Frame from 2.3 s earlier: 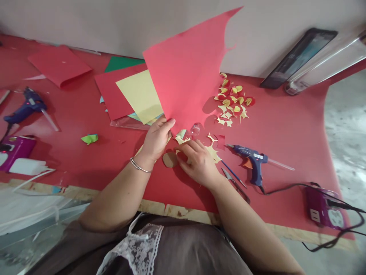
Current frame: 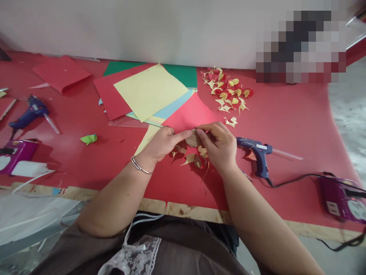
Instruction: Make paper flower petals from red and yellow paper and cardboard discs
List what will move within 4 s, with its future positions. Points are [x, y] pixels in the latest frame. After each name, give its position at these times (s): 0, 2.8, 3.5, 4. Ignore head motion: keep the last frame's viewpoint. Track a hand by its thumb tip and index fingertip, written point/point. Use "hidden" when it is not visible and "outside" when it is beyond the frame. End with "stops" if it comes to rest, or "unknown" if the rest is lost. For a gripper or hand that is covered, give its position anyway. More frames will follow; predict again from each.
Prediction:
red paper sheet with scalloped edge: [192, 116] [183, 113] stops
large brown cardboard disc: [193, 138] [190, 127] stops
left hand: [197, 131]/[183, 149] [190, 121]/[188, 133] [191, 120]/[189, 130] [188, 116]/[190, 128]
right hand: [199, 130]/[196, 132] [197, 128]/[196, 138] [198, 127]/[198, 136] [198, 128]/[200, 138]

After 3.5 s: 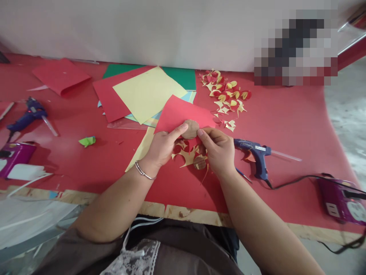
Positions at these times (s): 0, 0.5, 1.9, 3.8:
red paper sheet with scalloped edge: [181, 116] [180, 115] [170, 111] hidden
large brown cardboard disc: [190, 128] [190, 130] [179, 123] hidden
left hand: [189, 123]/[188, 132] [187, 119]/[189, 130] [182, 120]/[178, 118] unknown
right hand: [197, 129]/[197, 138] [197, 130]/[198, 140] [207, 135]/[205, 136] [209, 144]/[221, 147]

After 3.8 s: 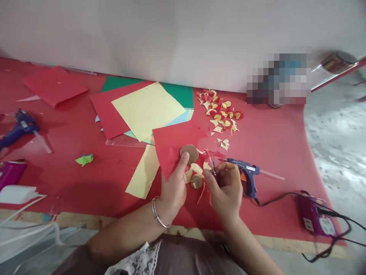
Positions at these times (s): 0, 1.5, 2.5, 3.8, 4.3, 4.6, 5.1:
red paper sheet with scalloped edge: hidden [165, 149] [177, 147] [179, 145] [165, 147] [170, 147] [178, 147]
large brown cardboard disc: hidden [182, 146] [194, 155] [195, 156] [184, 150] [188, 153] [194, 159]
small thread snips: [214, 168] [208, 161] [206, 161] [206, 160] [224, 175] [229, 184] [216, 173]
right hand: [207, 170]/[218, 172] [206, 159]/[206, 157] [205, 163]/[202, 169] [206, 162]/[204, 172] [215, 178]/[219, 176] [224, 184]/[230, 182] [211, 177]/[214, 175]

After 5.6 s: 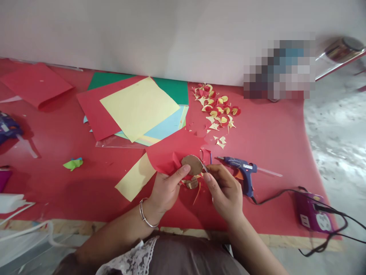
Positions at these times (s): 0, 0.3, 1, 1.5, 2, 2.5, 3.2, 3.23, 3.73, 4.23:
red paper sheet with scalloped edge: [174, 150] [175, 150] [175, 150] [174, 148] [179, 148] [181, 143] [171, 142] [172, 142] [180, 146] [179, 145]
large brown cardboard disc: [192, 165] [193, 166] [193, 166] [193, 167] [194, 168] [195, 166] [181, 160] [182, 161] [189, 166] [189, 165]
small thread snips: [206, 170] [206, 170] [206, 169] [211, 160] [212, 163] [214, 163] [197, 167] [197, 167] [201, 166] [200, 164]
left hand: [189, 165]/[187, 162] [191, 166]/[190, 160] [191, 165]/[190, 160] [191, 165]/[192, 160] [190, 166]/[189, 163] [195, 170]/[192, 164] [179, 157]/[173, 151] [181, 158]/[174, 152] [189, 163]/[188, 159] [187, 162]/[182, 160]
right hand: [204, 172]/[204, 175] [205, 172]/[204, 176] [206, 171]/[205, 176] [205, 165]/[208, 164] [201, 165]/[206, 162] [202, 164]/[207, 163] [196, 168]/[194, 172] [196, 168]/[194, 172] [200, 169]/[195, 173] [200, 167]/[196, 176]

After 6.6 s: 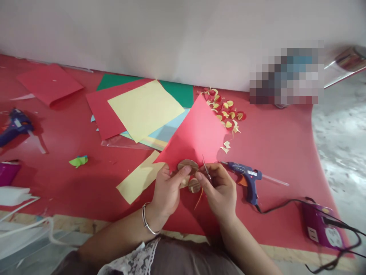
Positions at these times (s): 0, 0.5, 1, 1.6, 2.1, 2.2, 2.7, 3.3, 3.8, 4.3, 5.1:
red paper sheet with scalloped edge: [196, 136] [183, 137] [188, 139] [200, 144] [200, 146] [202, 148] [201, 151] [213, 153] [227, 161] [231, 164] [233, 164]
large brown cardboard disc: [188, 167] [181, 163] [183, 165] [187, 169] [187, 169] [186, 169] [187, 170] [187, 170] [186, 170] [185, 168] [188, 169]
small thread snips: [207, 171] [199, 170] [198, 172] [201, 171] [200, 171] [200, 171] [199, 171] [201, 171] [202, 172] stops
left hand: [194, 166]/[185, 170] [187, 160]/[179, 165] [187, 162]/[177, 167] [195, 166]/[188, 168] [196, 166]/[192, 176] [195, 166]/[192, 175] [196, 167]/[194, 176] [196, 168]/[188, 171] [194, 167]/[186, 175] [194, 167]/[188, 174] [196, 170]/[189, 165]
right hand: [197, 172]/[200, 174] [200, 172]/[196, 179] [199, 173]/[195, 181] [201, 172]/[199, 183] [201, 172]/[198, 184] [200, 172]/[198, 184] [200, 171]/[199, 184] [201, 172]/[198, 183] [201, 172]/[198, 181] [201, 173]/[196, 172] [203, 173]/[199, 169]

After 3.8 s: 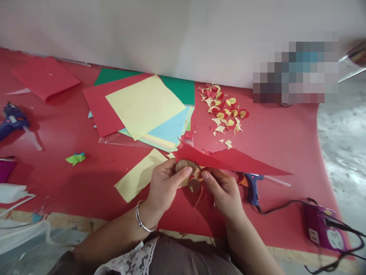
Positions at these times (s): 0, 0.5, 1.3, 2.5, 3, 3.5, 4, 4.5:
red paper sheet with scalloped edge: [229, 160] [233, 164] [235, 164] [237, 163] [235, 164] [231, 163] [234, 164] hidden
left hand: [194, 166]/[186, 174] [194, 167]/[188, 173] [196, 170]/[189, 164] [200, 176]/[192, 173] [200, 173]/[192, 171] [200, 173]/[194, 175] [202, 177]/[185, 180] [202, 177]/[197, 183]
right hand: [202, 171]/[198, 181] [201, 173]/[196, 171] [204, 173]/[199, 168] [205, 174]/[202, 171] [206, 174]/[203, 171] [206, 175]/[202, 172] [207, 175]/[205, 174] unknown

